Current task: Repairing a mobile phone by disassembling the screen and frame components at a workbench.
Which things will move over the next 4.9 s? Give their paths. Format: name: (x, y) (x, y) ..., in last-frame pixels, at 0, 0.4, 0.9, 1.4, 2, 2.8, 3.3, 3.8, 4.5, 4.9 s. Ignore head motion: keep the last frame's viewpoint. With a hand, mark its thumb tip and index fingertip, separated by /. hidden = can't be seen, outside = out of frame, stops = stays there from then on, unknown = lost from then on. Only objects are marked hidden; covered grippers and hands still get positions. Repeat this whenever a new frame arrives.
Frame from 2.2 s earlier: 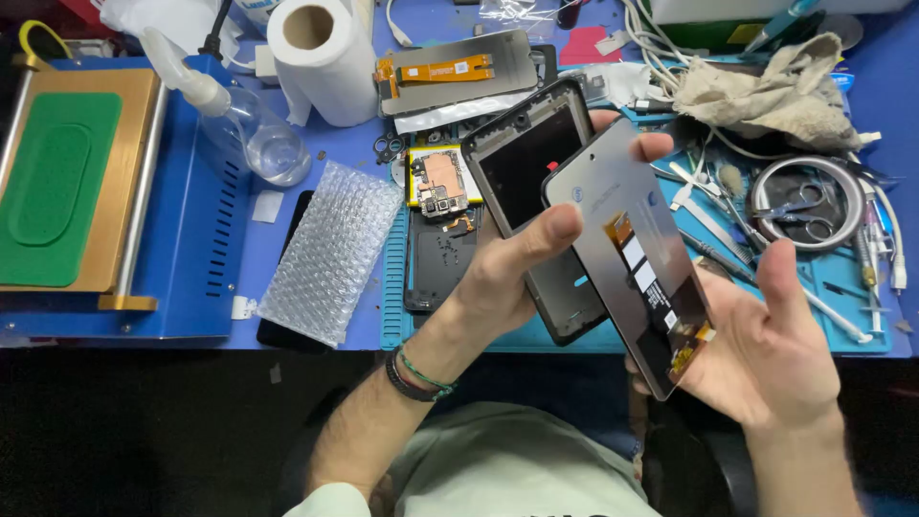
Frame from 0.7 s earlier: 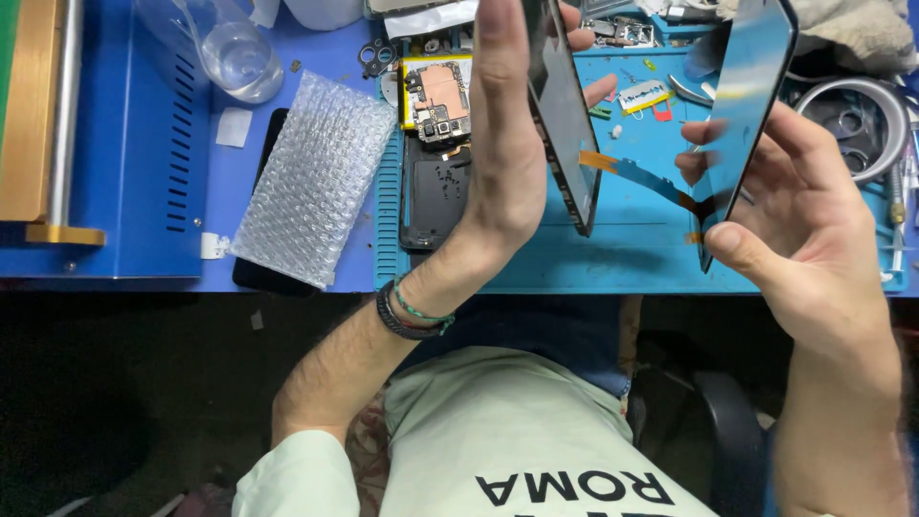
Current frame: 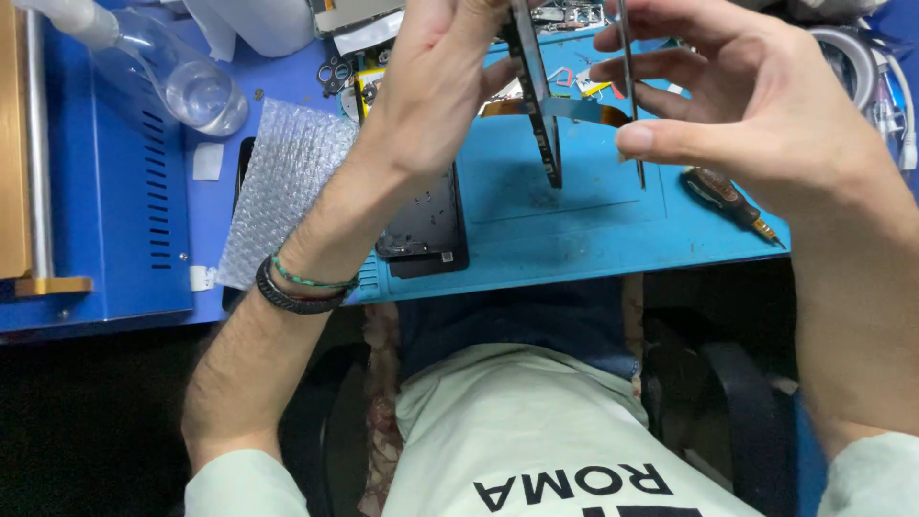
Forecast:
phone display panel with flex cable: (630, 79) (604, 85) (605, 84) (576, 81) (546, 60) outside outside outside outside (884, 39)
phone mid-frame chassis: (534, 79) (549, 66) (569, 82) (567, 81) (539, 63) (559, 35) (647, 2) (652, 19) (721, 13) (841, 98)
left hand: outside outside outside/(545, 2) outside outside (394, 29)/outside (562, 17)/outside (616, 49)/outside (809, 143)/outside (775, 59)/(806, 35)
right hand: (629, 152)/(624, 17) (593, 112)/(591, 3) (597, 118)/(588, 13) (578, 129)/(566, 15) (575, 146)/(548, 25) outside outside outside outside outside

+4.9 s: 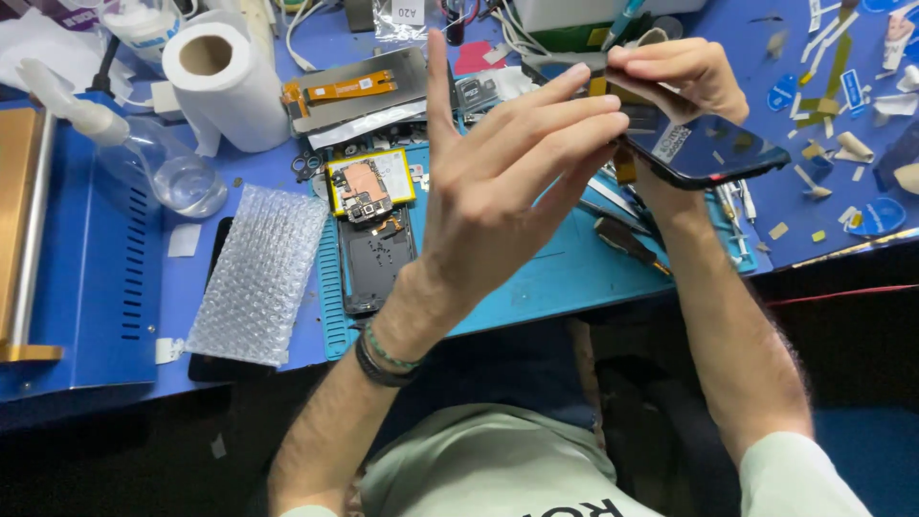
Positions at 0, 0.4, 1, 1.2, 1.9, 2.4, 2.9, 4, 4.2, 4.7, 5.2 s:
phone display panel with flex cable: (675, 126) (706, 120) (594, 103) (588, 85) (620, 95) (600, 99) (584, 90) (590, 97) (579, 96) stops
phone mid-frame chassis: (663, 161) (706, 144) (594, 133) (586, 120) (618, 131) (601, 141) (585, 121) (592, 124) (581, 124) stops
left hand: (610, 137)/(620, 123) (552, 103)/(566, 103) (463, 82)/(487, 91) (461, 83)/(475, 92) (488, 126)/(471, 103) (446, 95)/(457, 106) (445, 90)/(442, 82) (485, 144)/(447, 41) (546, 129)/(548, 92) (540, 98)/(544, 104) (512, 119)/(501, 72)
right hand: (627, 67)/(636, 74) (626, 121)/(625, 88) (610, 136)/(650, 65) (716, 141)/(793, 108) (770, 70)/(788, 99) (725, 70)/(751, 86) (708, 67)/(724, 82) (727, 67)/(732, 84) (706, 83)/(711, 95) (702, 80)/(715, 91) (721, 81)/(721, 91)

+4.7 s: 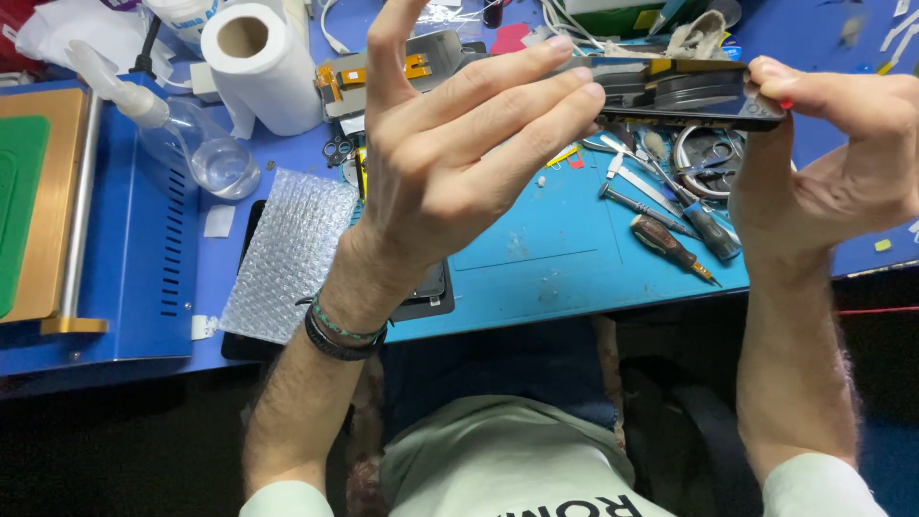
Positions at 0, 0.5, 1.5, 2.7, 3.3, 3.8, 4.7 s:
phone display panel with flex cable: (632, 89) (631, 87) (618, 87) (612, 72) (622, 83) (626, 79) (651, 88)
phone mid-frame chassis: (632, 119) (631, 119) (618, 122) (607, 106) (619, 115) (623, 115) (650, 125)
left hand: (590, 96)/(593, 103) (558, 119)/(548, 67) (552, 71)/(590, 47) (539, 128)/outside (487, 75)/(511, 73) (466, 69)/(486, 74) (539, 137)/(506, 61)
right hand: (770, 77)/(784, 89) (793, 78)/(791, 89) (769, 105)/(766, 102) (711, 68)/(683, 66) (707, 94)/(722, 62) (721, 79)/(763, 44) (823, 67)/(810, 84)

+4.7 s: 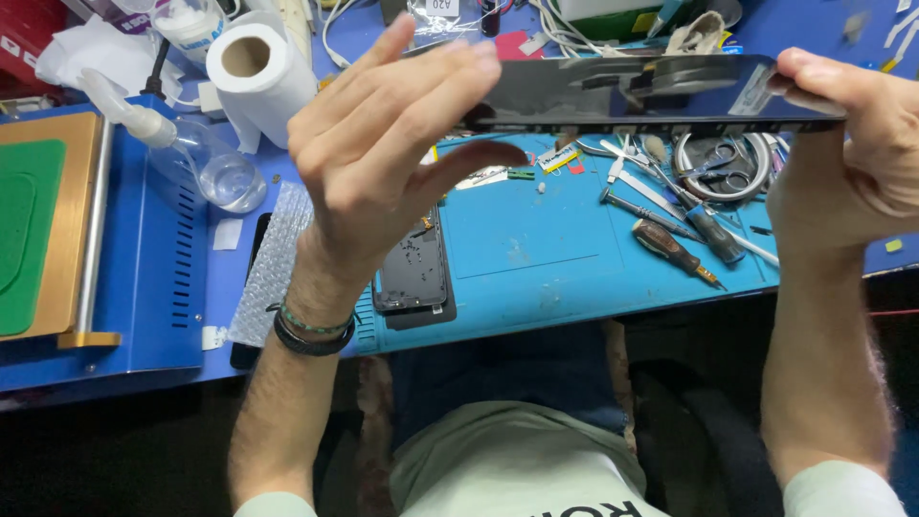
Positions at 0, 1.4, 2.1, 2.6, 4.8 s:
phone display panel with flex cable: (646, 89) (673, 77) (513, 228) (488, 227) (265, 84)
phone mid-frame chassis: (646, 126) (677, 97) (527, 215) (514, 218) (647, 203)
left hand: (527, 144)/(490, 71) (583, 149)/(551, 23) (396, 200)/(485, 133) (424, 198)/(480, 157) unknown
right hand: (820, 63)/(807, 81) (804, 61)/(779, 72) (627, 233)/(632, 175) (567, 278)/(571, 177) (685, 275)/(740, 187)

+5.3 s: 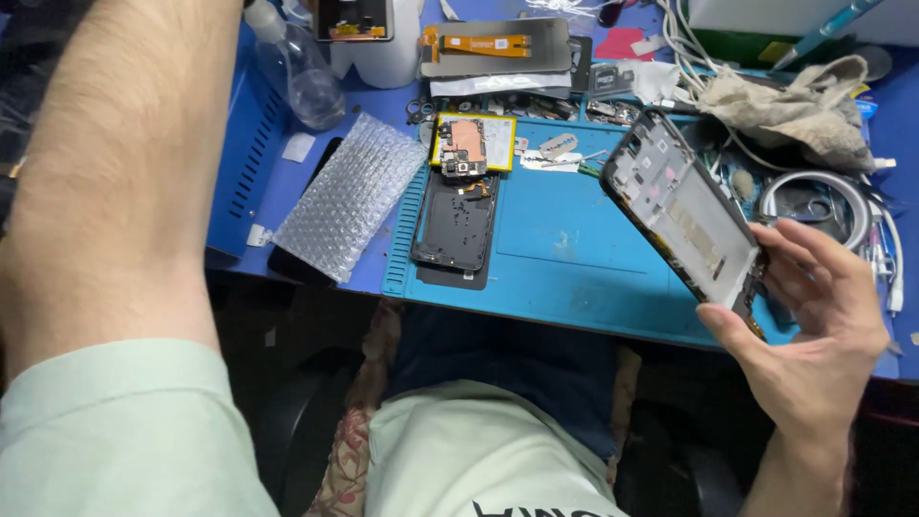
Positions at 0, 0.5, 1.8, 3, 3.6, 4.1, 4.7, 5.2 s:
phone mid-frame chassis: (686, 223) (658, 200) (613, 219) (633, 237) (649, 212) (588, 234) (585, 240) (590, 248)
right hand: (699, 302)/(786, 227) (721, 265)/(755, 184) (688, 230)/(697, 220) (717, 247)/(704, 221) (639, 232)/(681, 199) (594, 243)/(602, 215) (593, 248)/(601, 233) (597, 256)/(605, 244)

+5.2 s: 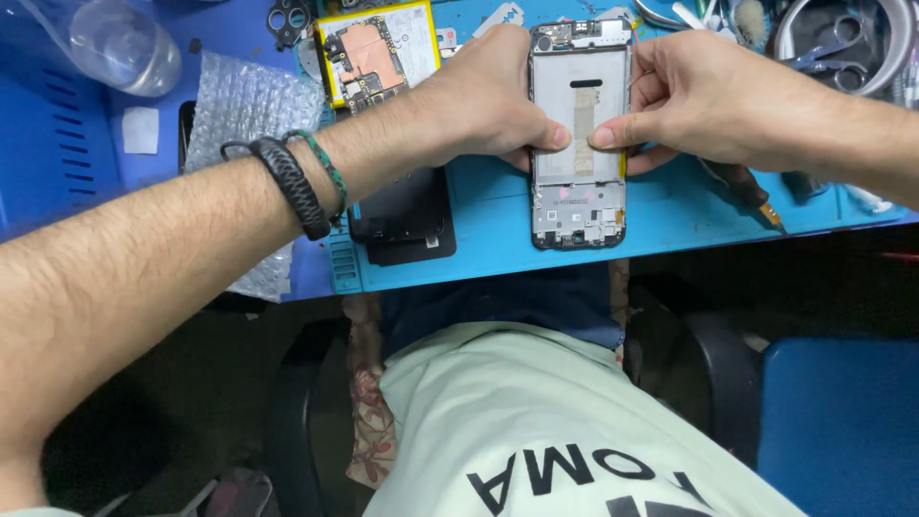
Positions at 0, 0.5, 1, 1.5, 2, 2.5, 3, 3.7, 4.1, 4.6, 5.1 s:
left hand: (566, 144)/(557, 107) (565, 146)/(548, 108) (564, 170)/(541, 120) (564, 175)/(547, 98) (559, 178)/(538, 111) (561, 171)/(543, 95) (550, 177)/(534, 122) (546, 164)/(541, 105) (540, 151)/(546, 97) (543, 155)/(546, 102) (542, 150)/(546, 109)
right hand: (592, 143)/(598, 122) (609, 151)/(596, 118) (602, 168)/(610, 134) (603, 171)/(625, 140) (601, 171)/(619, 135) (599, 172)/(608, 146) (605, 169)/(623, 138) (601, 171)/(612, 148) (603, 173)/(620, 145) stops

